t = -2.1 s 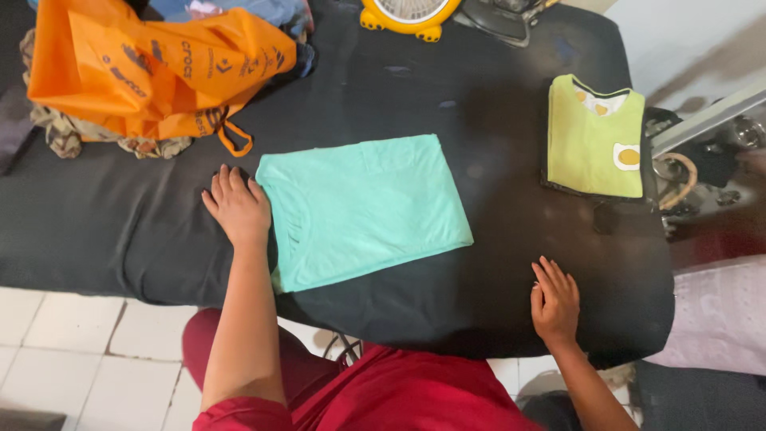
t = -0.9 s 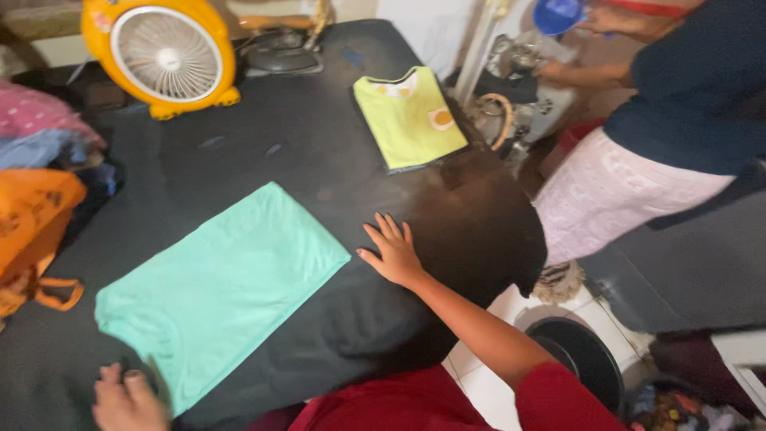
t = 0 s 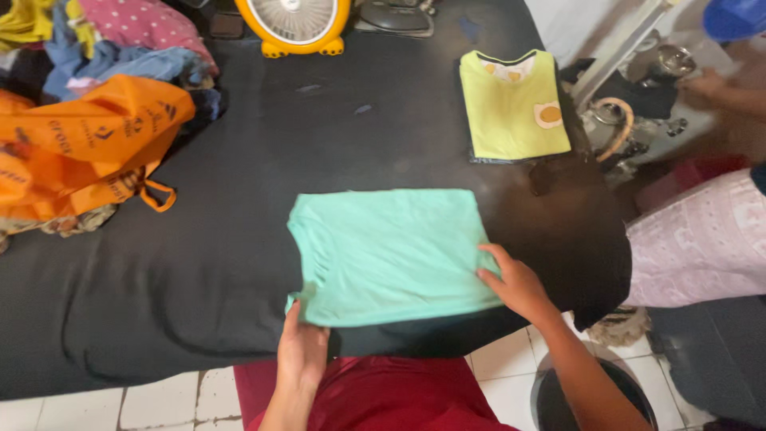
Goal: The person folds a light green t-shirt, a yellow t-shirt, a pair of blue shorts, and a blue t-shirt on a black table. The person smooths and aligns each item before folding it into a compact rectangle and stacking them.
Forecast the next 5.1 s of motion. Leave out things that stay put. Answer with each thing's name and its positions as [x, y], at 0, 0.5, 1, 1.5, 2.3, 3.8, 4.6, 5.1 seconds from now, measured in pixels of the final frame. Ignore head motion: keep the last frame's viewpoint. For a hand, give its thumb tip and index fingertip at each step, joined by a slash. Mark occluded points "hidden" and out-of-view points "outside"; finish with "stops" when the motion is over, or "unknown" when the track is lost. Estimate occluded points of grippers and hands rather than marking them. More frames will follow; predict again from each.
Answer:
mint green t-shirt: [389, 256] [399, 260] [372, 252] [397, 221] [394, 203] [364, 231] stops
left hand: [299, 302]/[310, 289] [321, 330]/[320, 314] [293, 264]/[295, 248] [314, 111]/[304, 87] [385, 159]/[358, 135] [300, 288]/[285, 268] [405, 320]/[421, 291] [407, 327]/[425, 299]
right hand: [478, 273]/[481, 248] [343, 208]/[349, 164] [381, 198]/[377, 170] [470, 130]/[472, 112] [395, 158]/[411, 133] [414, 263]/[407, 258] [427, 149]/[426, 149] [430, 155]/[432, 157]

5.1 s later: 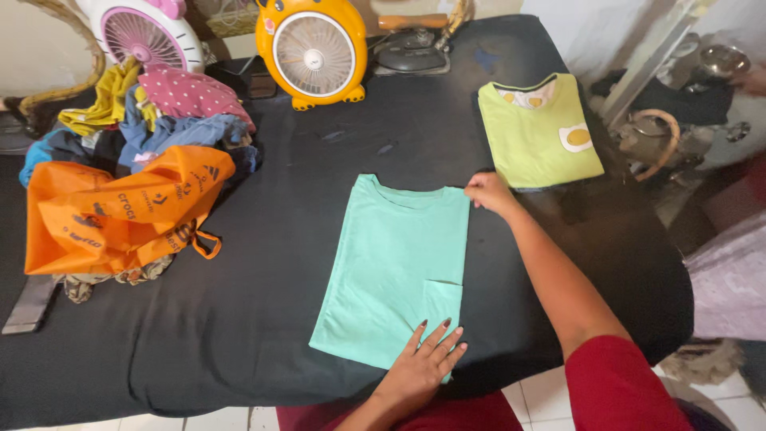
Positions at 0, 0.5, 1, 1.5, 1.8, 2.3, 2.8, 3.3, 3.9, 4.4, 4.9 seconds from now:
yellow egg-pocket t-shirt stack: [539, 134] [539, 134] [539, 134] [539, 134] [539, 134] [539, 134] [539, 134] [539, 134] [549, 125] [514, 296] [528, 292]
left hand: [447, 376]/[464, 344] [406, 282]/[382, 252] [329, 328]/[320, 332] [312, 352]/[302, 352] [311, 341]/[306, 344] [300, 346]/[300, 347] [308, 327]/[294, 316] [414, 274]/[390, 242] [407, 271]/[386, 242] [464, 291]/[461, 285] [491, 296]/[491, 270]
right hand: [460, 189]/[462, 191] [429, 216]/[442, 188] [362, 210]/[360, 191] [346, 209]/[355, 181] [343, 216]/[348, 184] [333, 393]/[310, 372] [374, 325]/[363, 294] [482, 228]/[478, 201] [541, 153]/[550, 150] [555, 318]/[550, 306] [571, 298]/[568, 292]

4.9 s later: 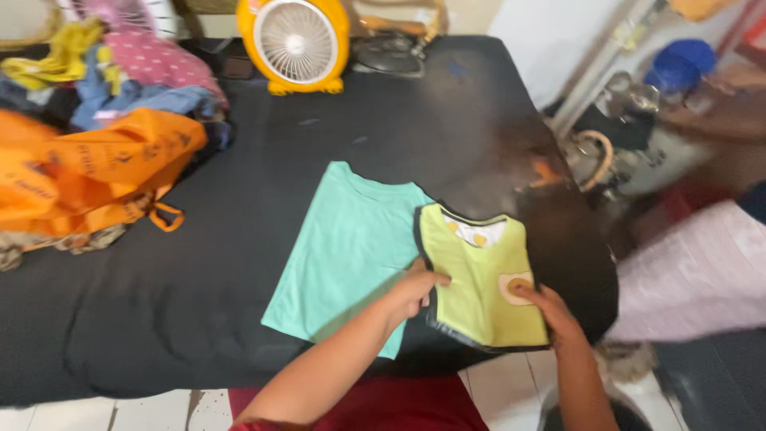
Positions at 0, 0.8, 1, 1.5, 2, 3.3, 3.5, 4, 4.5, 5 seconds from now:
mint green t-shirt: [349, 257] [349, 257] [349, 257] [373, 192] [356, 203] [360, 206] [360, 205] [358, 205] [359, 205] [413, 287]
yellow egg-pocket t-shirt stack: [481, 280] [352, 275] [351, 274] [352, 271] [359, 293] [355, 291] [355, 291] [355, 291] [358, 289] [436, 218]
left hand: [448, 280]/[450, 259] [296, 281]/[282, 268] [288, 275]/[269, 274] [302, 271]/[296, 269] [317, 323]/[293, 315] [419, 303]/[405, 263] [420, 303]/[405, 263] [302, 314]/[286, 292] [308, 319]/[319, 316] [346, 221]/[366, 223]
right hand: [518, 288]/[516, 285] [415, 311]/[415, 288] [433, 302]/[427, 296] [393, 298]/[393, 283] [406, 327]/[411, 296] [409, 179]/[411, 181] [418, 176]/[419, 177] [442, 288]/[441, 272] [404, 313]/[400, 289] [528, 218]/[516, 207]

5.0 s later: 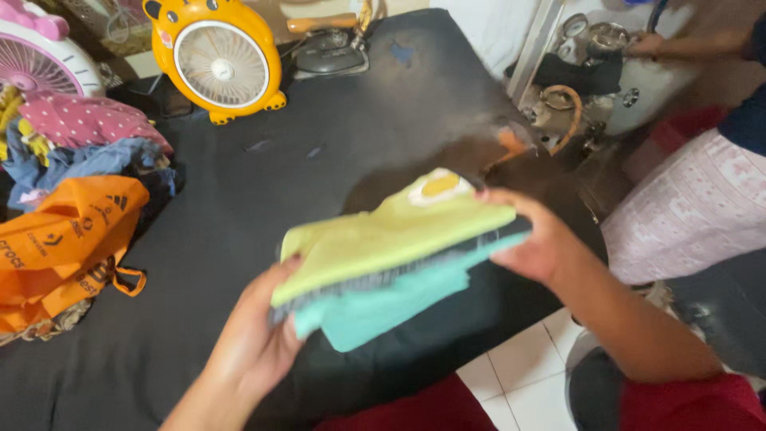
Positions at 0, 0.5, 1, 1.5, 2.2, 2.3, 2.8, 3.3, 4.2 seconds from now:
mint green t-shirt: [389, 305] [442, 138] [415, 78] stops
yellow egg-pocket t-shirt stack: [389, 237] [432, 71] [435, 130] stops
left hand: [290, 265]/[317, 258] [378, 115]/[379, 121] [381, 201]/[364, 179] [392, 200]/[373, 174] [394, 211]/[375, 186] [377, 225]/[362, 199] [263, 254]/[229, 245] [241, 243]/[218, 231] [250, 264]/[220, 254]
right hand: [493, 209]/[480, 199] [494, 94]/[491, 74] [507, 162]/[511, 149] [380, 233]/[371, 204] [389, 215]/[383, 191] [391, 214]/[385, 193] [303, 268]/[296, 238] [260, 250]/[253, 221] [255, 257]/[250, 229]

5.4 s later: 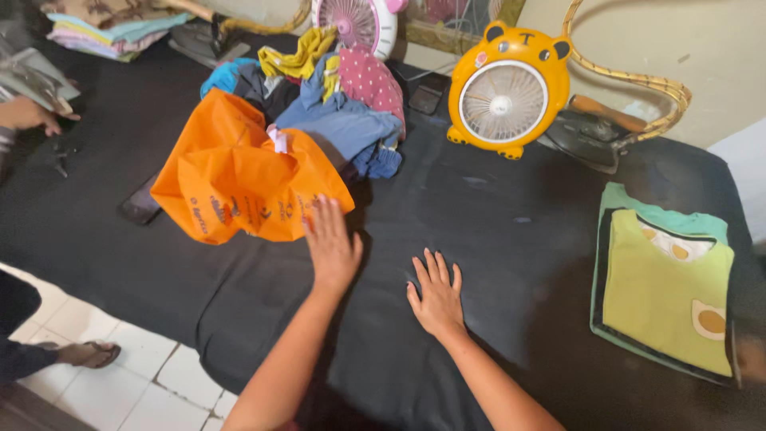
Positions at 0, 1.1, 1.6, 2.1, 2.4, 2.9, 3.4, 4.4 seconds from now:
blue denim shorts: [381, 162] [381, 162] [378, 183] [432, 249] [470, 274] [468, 319] [461, 319] [520, 381]
left hand: [356, 233]/[331, 199] [396, 259]/[383, 234] [394, 256]/[374, 230] [401, 260]/[367, 229] [395, 283]/[379, 250] [386, 295]/[374, 269] [438, 377]/[422, 341] [471, 413]/[487, 392]
right hand: [409, 284]/[417, 257] [377, 193]/[385, 165] [382, 203]/[390, 202] [474, 291]/[481, 295] [518, 334]/[523, 337] [485, 430]/[487, 413] [528, 330]/[531, 322] [637, 393]/[634, 373]

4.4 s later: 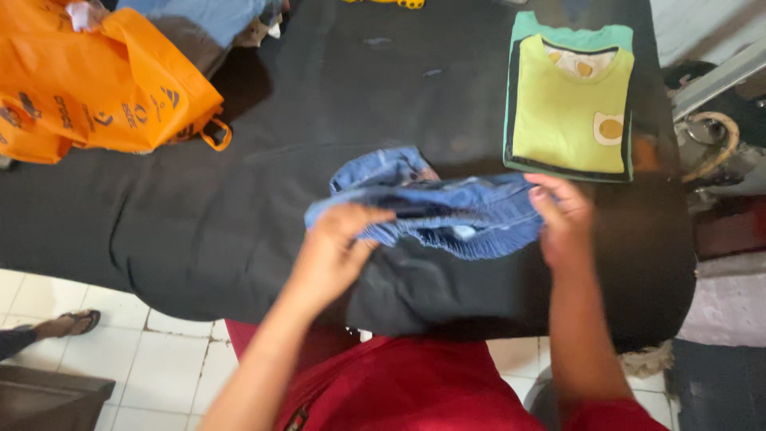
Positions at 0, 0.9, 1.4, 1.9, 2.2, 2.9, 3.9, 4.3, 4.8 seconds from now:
blue denim shorts: [425, 210] [390, 207] [385, 226] [386, 225] [381, 224] [415, 61] [396, 216] stops
left hand: [376, 243]/[385, 220] [289, 233]/[305, 216] [363, 174]/[356, 161] [361, 130]/[354, 130] [370, 138]/[353, 132] outside [405, 202]/[390, 168] [431, 229]/[412, 193] [476, 290]/[479, 262]
right hand: [533, 197]/[531, 181] [445, 288]/[436, 269] [470, 165]/[480, 154] [464, 184]/[472, 178] [446, 177]/[460, 161] [507, 30]/[506, 2] [393, 188]/[398, 156] [425, 161]/[437, 142] [452, 137]/[462, 134]

